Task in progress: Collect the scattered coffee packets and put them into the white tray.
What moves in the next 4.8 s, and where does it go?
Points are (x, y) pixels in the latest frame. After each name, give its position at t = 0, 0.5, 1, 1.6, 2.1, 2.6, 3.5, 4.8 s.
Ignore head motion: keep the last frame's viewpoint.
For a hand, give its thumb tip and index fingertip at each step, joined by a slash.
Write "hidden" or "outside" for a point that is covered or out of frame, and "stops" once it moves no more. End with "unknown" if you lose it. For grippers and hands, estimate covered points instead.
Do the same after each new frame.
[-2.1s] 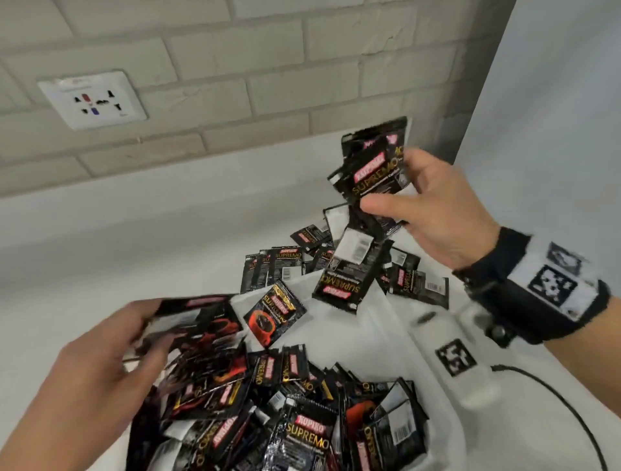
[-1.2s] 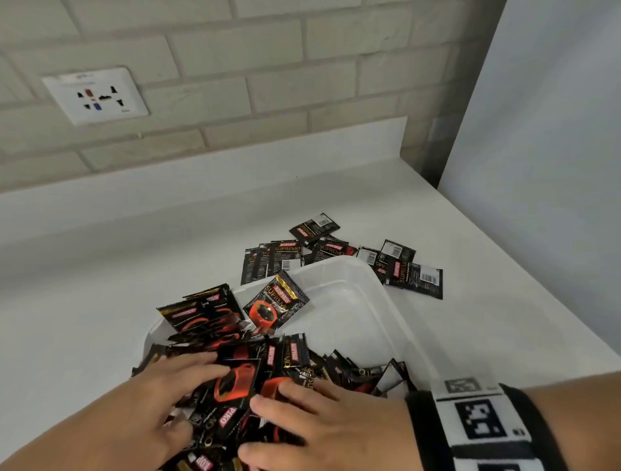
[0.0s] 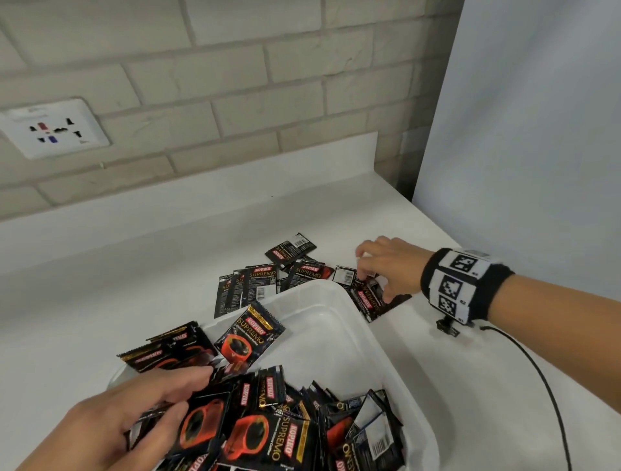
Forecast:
small bunch of black coffee packets: (372, 294) (369, 302) (378, 298) outside hidden hidden hidden hidden
pile of black coffee packets: (272, 277) (272, 277) (272, 277) (272, 277) (272, 277) hidden hidden (435, 360)
right hand: (378, 297)/(354, 272) (370, 306)/(343, 288) (376, 307)/(360, 277) (356, 470)/(324, 447) (318, 263)/(305, 254) unknown

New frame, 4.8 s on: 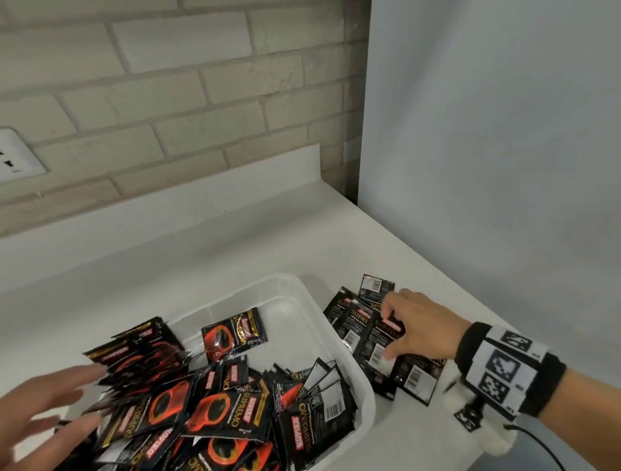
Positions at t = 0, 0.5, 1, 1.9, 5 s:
pile of black coffee packets: (378, 340) (373, 339) (369, 339) (353, 320) (353, 320)
bunch of black coffee packets: hidden hidden hidden (282, 336) (115, 434)
right hand: (376, 355)/(376, 316) (361, 340)/(350, 296) (354, 333)/(344, 282) (308, 298)/(308, 257) (325, 456)/(315, 424)

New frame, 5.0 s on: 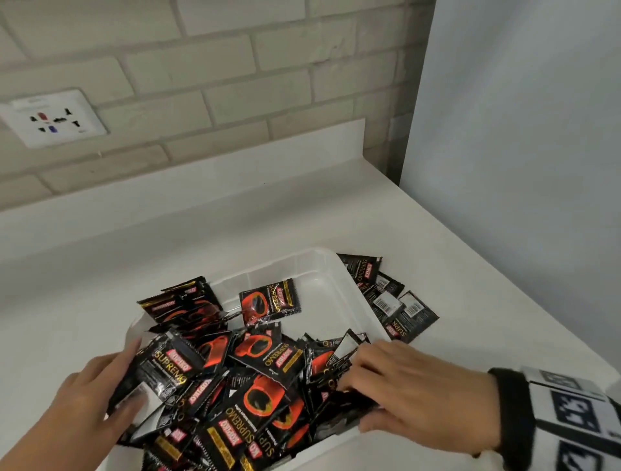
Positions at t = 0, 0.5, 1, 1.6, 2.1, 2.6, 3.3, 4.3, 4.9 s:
pile of black coffee packets: (386, 298) (386, 298) (386, 298) hidden hidden (416, 325) (310, 325) hidden hidden

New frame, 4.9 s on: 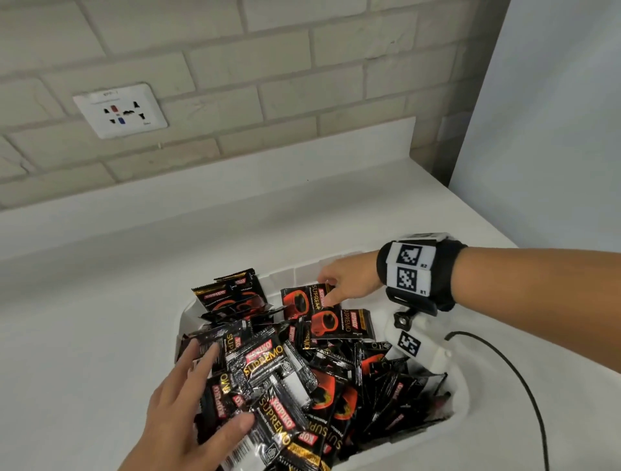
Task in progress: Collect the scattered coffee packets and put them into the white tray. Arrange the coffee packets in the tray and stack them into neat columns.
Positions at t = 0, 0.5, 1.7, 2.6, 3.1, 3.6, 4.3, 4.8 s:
stack of black coffee packets: (400, 393) (400, 393) (400, 393) (400, 393) (400, 393) (397, 408) (413, 345) (382, 280)
left hand: (259, 437)/(230, 336) (266, 429)/(242, 340) (265, 438)/(242, 344) (245, 454)/(230, 357) (221, 450)/(215, 362) (223, 455)/(215, 366) (241, 451)/(231, 342) (398, 287)/(362, 259)
right hand: (318, 298)/(317, 275) (340, 299)/(339, 293) (309, 353)/(295, 336) (401, 365)/(377, 336) (408, 445)/(360, 348) (390, 430)/(367, 370) (419, 368)/(396, 317) (361, 303)/(362, 255)

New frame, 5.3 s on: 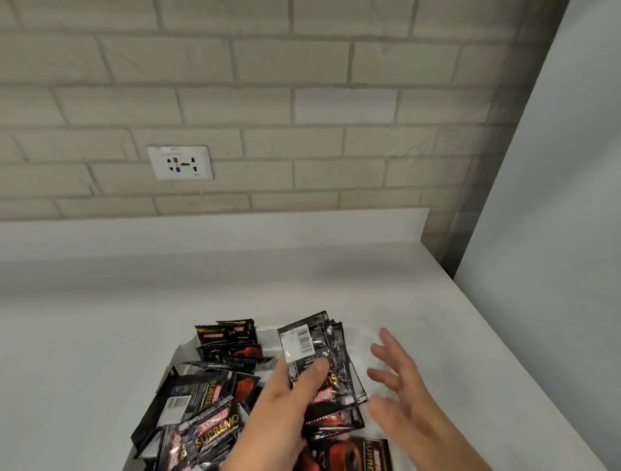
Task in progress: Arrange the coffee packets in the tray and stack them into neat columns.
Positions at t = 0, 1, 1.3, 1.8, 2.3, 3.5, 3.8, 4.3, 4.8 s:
stack of black coffee packets: (320, 369) (330, 378) (335, 387) (329, 393) (323, 421) (301, 399) (299, 398) (294, 410) (292, 397)
few black coffee packets with red cups: hidden hidden hidden (367, 372) (358, 411) (354, 402) (362, 406) (348, 420) (354, 410)
left hand: (346, 364)/(325, 342) (356, 420)/(347, 345) (368, 431)/(356, 353) (354, 385)/(365, 377) (348, 393)/(380, 421) (324, 401)/(335, 377) (331, 421)/(331, 390) (322, 413)/(329, 395) (332, 444)/(325, 400)
right hand: (388, 440)/(381, 321) (352, 414)/(345, 335) (343, 403)/(336, 345) (375, 395)/(373, 369) (383, 390)/(368, 402) (335, 432)/(345, 360) (336, 449)/(359, 351) (326, 426)/(344, 368) (330, 414)/(347, 364)

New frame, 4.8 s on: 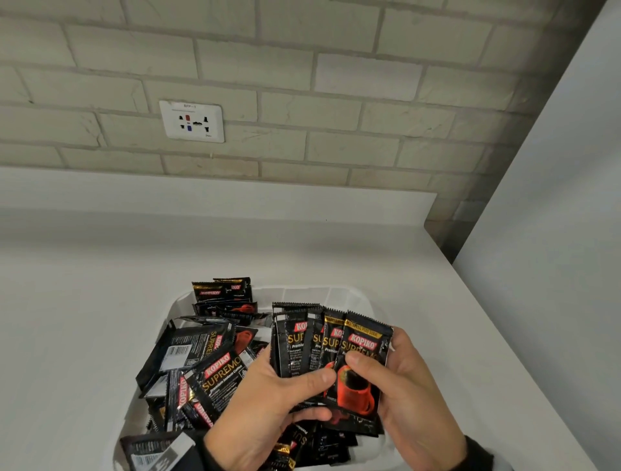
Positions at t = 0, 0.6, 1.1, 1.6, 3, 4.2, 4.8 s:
stack of black coffee packets: (301, 350) (301, 352) (273, 329) (222, 298) (283, 321) (287, 311) (266, 317)
few black coffee packets with red cups: (357, 367) (353, 377) (350, 335) (333, 303) (323, 281) stops
black coffee packet with red cup: hidden hidden (294, 329) (250, 296) (348, 290) (321, 309) (301, 333)
left hand: (337, 393)/(331, 356) (338, 403)/(329, 356) (296, 353)/(292, 329) (255, 355)/(250, 288) (311, 341)/(312, 317) (311, 316)/(310, 298) (312, 364)/(297, 317)
right hand: (336, 368)/(353, 327) (351, 343)/(344, 310) (350, 309)/(335, 278) (329, 284)/(325, 280) (337, 290)/(341, 271) (301, 306)/(318, 300) (323, 283)/(317, 252)

